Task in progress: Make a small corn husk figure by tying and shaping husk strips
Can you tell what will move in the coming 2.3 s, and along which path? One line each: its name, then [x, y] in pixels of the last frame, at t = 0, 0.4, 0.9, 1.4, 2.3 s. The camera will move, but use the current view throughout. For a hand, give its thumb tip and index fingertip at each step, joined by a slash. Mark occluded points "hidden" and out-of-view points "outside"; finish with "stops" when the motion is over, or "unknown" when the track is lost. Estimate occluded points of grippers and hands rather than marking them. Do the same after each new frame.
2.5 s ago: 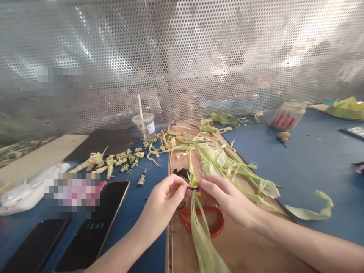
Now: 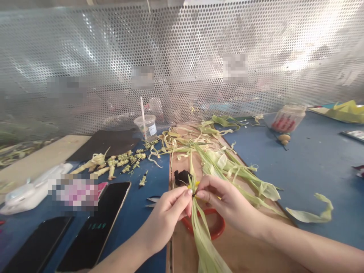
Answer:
tied bundle of green corn husk strips: [202, 238] [204, 238] [206, 240] [209, 244] [202, 246]
left hand: [192, 190]/[187, 216] [195, 192]/[188, 218] [197, 195]/[192, 219] [201, 196]/[188, 161] [190, 200]/[195, 201]
right hand: [198, 193]/[199, 198] [201, 191]/[209, 205] [200, 190]/[212, 209] [199, 191]/[214, 207] [198, 191]/[210, 207]

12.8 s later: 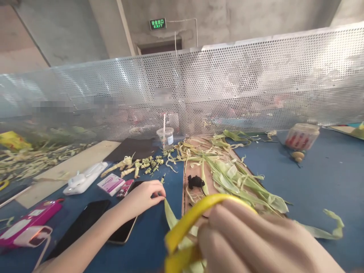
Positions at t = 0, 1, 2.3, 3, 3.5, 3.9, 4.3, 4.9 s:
tied bundle of green corn husk strips: [173, 223] [187, 221] [192, 218] [193, 221] [194, 224] [196, 226] stops
scissors with red and yellow handles: [185, 235] [217, 197] stops
left hand: [164, 196]/[164, 200] [206, 192]/[205, 193] [205, 188]/[202, 191] [205, 187]/[204, 182] [204, 191]/[203, 187] [200, 194]/[206, 198] [198, 195]/[208, 197] [197, 197]/[206, 202]
right hand: outside/[208, 250] [208, 195]/[199, 190] [215, 196]/[209, 197] [211, 193]/[220, 206] [211, 188]/[216, 205] [210, 185]/[215, 206] [211, 190]/[215, 202] [211, 198]/[209, 201]

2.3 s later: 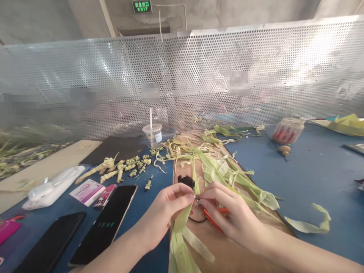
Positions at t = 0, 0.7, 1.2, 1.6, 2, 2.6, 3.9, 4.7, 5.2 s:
tied bundle of green corn husk strips: [181, 234] [182, 236] [183, 240] [185, 242] [185, 241] [186, 242] [188, 238] [188, 237] [185, 235]
left hand: [196, 195]/[192, 197] [195, 194]/[195, 187] [195, 198]/[194, 193] [191, 200]/[198, 205] [188, 203]/[199, 204] [187, 205]/[197, 210] [193, 207]/[204, 199] [198, 202]/[202, 209] [198, 202]/[199, 205]
right hand: [207, 203]/[201, 205] [203, 200]/[212, 214] [202, 194]/[208, 213] [201, 190]/[207, 214] [203, 196]/[207, 208] [202, 204]/[200, 208] [194, 203]/[200, 217] [198, 198]/[195, 225] [199, 199]/[197, 190]

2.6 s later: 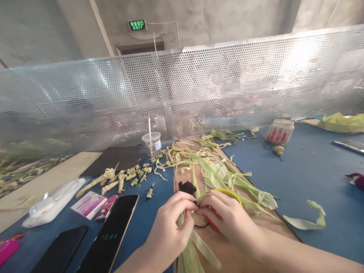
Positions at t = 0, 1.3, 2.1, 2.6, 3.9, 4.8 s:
tied bundle of green corn husk strips: [190, 246] [192, 242] [191, 241] [189, 240] [179, 234] [161, 217]
scissors with red and yellow handles: [212, 211] [212, 211] [212, 211] [212, 211] [206, 206] [208, 197]
left hand: [189, 210]/[198, 214] [194, 212]/[204, 203] [199, 206]/[204, 213] [199, 206]/[200, 210] [181, 191]/[178, 197] [171, 186]/[170, 192]
right hand: [203, 208]/[202, 212] [195, 207]/[202, 222] [198, 201]/[197, 229] [200, 203]/[198, 195] [219, 214]/[214, 204] [219, 209]/[213, 193]

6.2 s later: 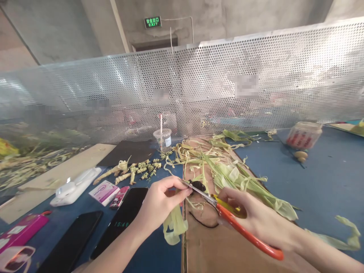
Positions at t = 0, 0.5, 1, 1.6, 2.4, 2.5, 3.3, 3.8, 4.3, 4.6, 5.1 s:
tied bundle of green corn husk strips: [175, 221] [174, 225] [173, 226] [174, 226] [174, 227] [174, 227] [176, 229] [176, 229] [171, 215] [164, 212] [163, 213]
scissors with red and yellow handles: [218, 206] [218, 205] [217, 206] [217, 207] [214, 209] [214, 209] [214, 210] [214, 211] [221, 205] [225, 192] [227, 185]
left hand: [190, 191]/[188, 198] [190, 193]/[190, 199] [190, 194]/[189, 200] [190, 195]/[189, 201] [189, 197]/[189, 203] [190, 197]/[189, 203] [191, 200]/[190, 207] [193, 200]/[191, 206] [184, 184]/[183, 190] [178, 181]/[174, 185] unknown
right hand: [220, 216]/[225, 215] [219, 217]/[225, 219] [221, 219]/[224, 221] [220, 221]/[220, 222] [211, 222]/[224, 224] [212, 223]/[226, 224] [216, 221]/[214, 221] [216, 220]/[209, 219] [224, 217]/[217, 212] [228, 202]/[234, 211] [229, 194]/[233, 207]

